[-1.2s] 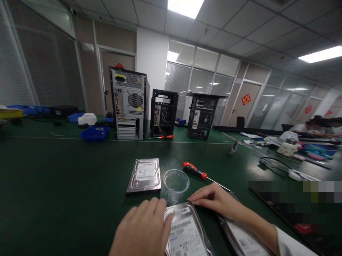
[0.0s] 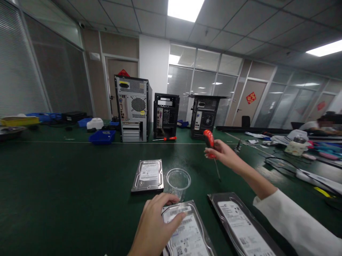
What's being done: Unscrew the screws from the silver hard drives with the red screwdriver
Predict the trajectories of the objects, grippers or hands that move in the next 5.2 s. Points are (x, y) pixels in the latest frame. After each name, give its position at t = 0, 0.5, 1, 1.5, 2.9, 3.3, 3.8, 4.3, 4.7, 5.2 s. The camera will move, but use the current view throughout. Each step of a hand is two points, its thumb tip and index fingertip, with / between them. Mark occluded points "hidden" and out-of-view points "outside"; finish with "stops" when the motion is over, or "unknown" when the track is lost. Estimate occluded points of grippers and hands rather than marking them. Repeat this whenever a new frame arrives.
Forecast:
red and black screwdriver: (212, 150) (210, 155) (206, 158) (205, 159) (202, 162) (203, 161) (202, 163) (205, 162) (202, 155) (197, 156)
left hand: (181, 212)/(181, 202) (197, 204)/(192, 196) (198, 205)/(194, 202) (192, 201)/(196, 201) (186, 192)/(190, 197) (185, 191)/(188, 197) (182, 189)/(185, 197) stops
right hand: (206, 149)/(205, 146) (206, 155)/(207, 150) (202, 158)/(204, 152) (201, 161)/(203, 153) (197, 145)/(197, 140) (206, 137)/(193, 133) (203, 137)/(198, 143) (197, 144)/(205, 142) (209, 132)/(198, 135) (203, 134)/(192, 135)

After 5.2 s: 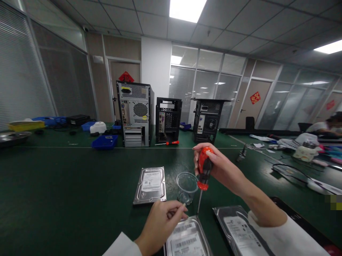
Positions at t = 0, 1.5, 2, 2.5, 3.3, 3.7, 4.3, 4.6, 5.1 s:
left hand: (188, 205)/(189, 214) (187, 206)/(189, 215) (174, 195)/(172, 210) (176, 198)/(172, 210) (176, 199)/(173, 212) (176, 199)/(173, 212) (179, 200)/(176, 213) (181, 203)/(181, 212) (181, 204)/(182, 211)
right hand: (209, 152)/(197, 150) (206, 158)/(197, 156) (210, 155)/(206, 153) (204, 158)/(199, 151) (210, 150)/(198, 148) (212, 150)/(205, 147) (211, 150)/(198, 149) (206, 155)/(208, 151) (211, 150)/(205, 149)

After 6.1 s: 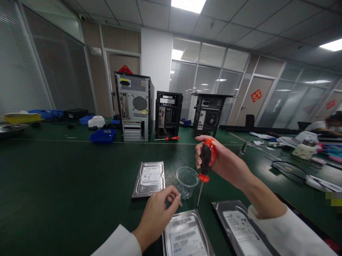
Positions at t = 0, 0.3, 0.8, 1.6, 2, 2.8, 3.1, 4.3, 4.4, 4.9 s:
right hand: (213, 144)/(200, 143) (207, 149)/(210, 146) (209, 147)/(210, 145) (209, 150)/(204, 144) (215, 142)/(203, 143) (209, 149)/(209, 145) (207, 148)/(208, 146) (215, 144)/(203, 143) (215, 143)/(198, 144) (214, 145)/(200, 147)

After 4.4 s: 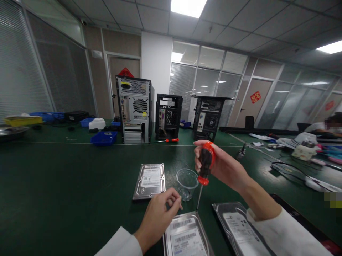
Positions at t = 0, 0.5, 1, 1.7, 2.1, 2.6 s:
left hand: (181, 198)/(181, 205) (181, 198)/(182, 205) (181, 198)/(181, 205) (181, 198)/(181, 205) (179, 192)/(182, 203) (174, 185)/(178, 199)
right hand: (214, 145)/(197, 146) (212, 147)/(200, 149) (213, 145)/(199, 148) (207, 150)/(212, 146) (209, 152)/(207, 149) (211, 153)/(208, 151)

